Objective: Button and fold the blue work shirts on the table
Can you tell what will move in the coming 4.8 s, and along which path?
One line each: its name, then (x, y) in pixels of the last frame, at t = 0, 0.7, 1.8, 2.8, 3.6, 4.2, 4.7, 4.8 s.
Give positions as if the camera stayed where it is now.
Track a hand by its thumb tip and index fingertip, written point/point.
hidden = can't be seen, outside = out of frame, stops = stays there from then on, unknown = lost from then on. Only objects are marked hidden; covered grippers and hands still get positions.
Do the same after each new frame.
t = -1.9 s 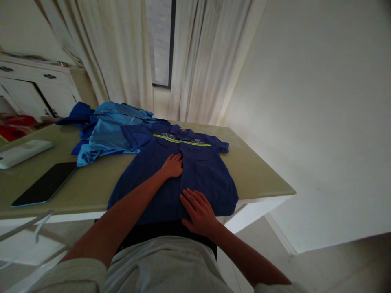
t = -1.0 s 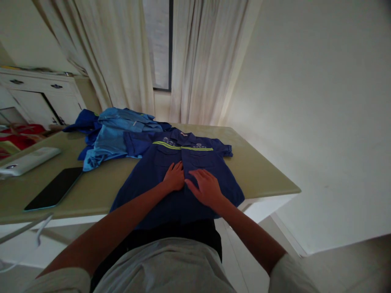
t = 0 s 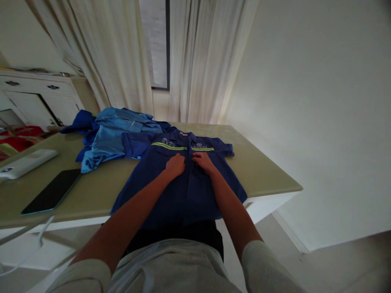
left hand: (184, 164)/(184, 163) (183, 163)/(186, 162) (182, 161)/(183, 162) (185, 162)/(185, 161) (187, 161)/(188, 157) (187, 176)/(188, 176) stops
right hand: (192, 160)/(190, 158) (188, 162)/(188, 162) (186, 163)/(185, 163) (187, 160)/(186, 160) (185, 178)/(189, 176) (194, 172)/(191, 175) stops

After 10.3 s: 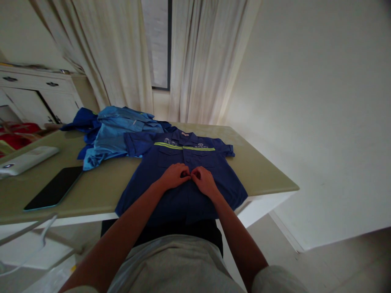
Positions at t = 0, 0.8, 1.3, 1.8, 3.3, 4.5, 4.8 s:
left hand: (189, 178)/(188, 177) (188, 177)/(189, 178) (188, 177)/(190, 177) (188, 177)/(189, 175) (191, 174)/(190, 172) (191, 174)/(189, 163) (187, 165)/(187, 158)
right hand: (193, 175)/(192, 175) (194, 177)/(193, 176) (193, 179)/(193, 177) (193, 176)/(192, 176) (194, 176)/(193, 175) (195, 178)/(195, 168) (194, 171)/(194, 162)

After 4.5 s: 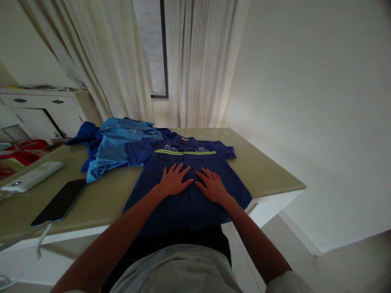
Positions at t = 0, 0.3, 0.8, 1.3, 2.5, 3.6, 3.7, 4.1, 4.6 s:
left hand: (192, 180)/(190, 169) (187, 170)/(188, 163) (187, 170)/(186, 168) (198, 188)/(199, 186) (198, 189)/(207, 187) (201, 190)/(203, 190) stops
right hand: (197, 183)/(196, 173) (195, 176)/(195, 167) (191, 175)/(195, 169) (205, 184)/(206, 186) (209, 188)/(207, 188) (206, 188)/(208, 188) (206, 188)/(207, 189) (206, 192)/(205, 190) (206, 185)/(206, 190)

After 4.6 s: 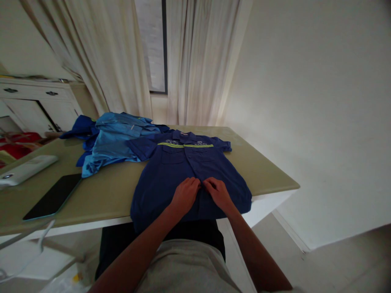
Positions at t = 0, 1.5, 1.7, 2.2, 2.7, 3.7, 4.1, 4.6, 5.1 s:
left hand: (197, 187)/(199, 189) (197, 188)/(200, 188) (197, 188)/(200, 188) (197, 188)/(200, 187) (198, 187)/(201, 184) (197, 183)/(200, 182) (198, 188)/(199, 177) (197, 189)/(198, 189) (197, 186)/(199, 188)

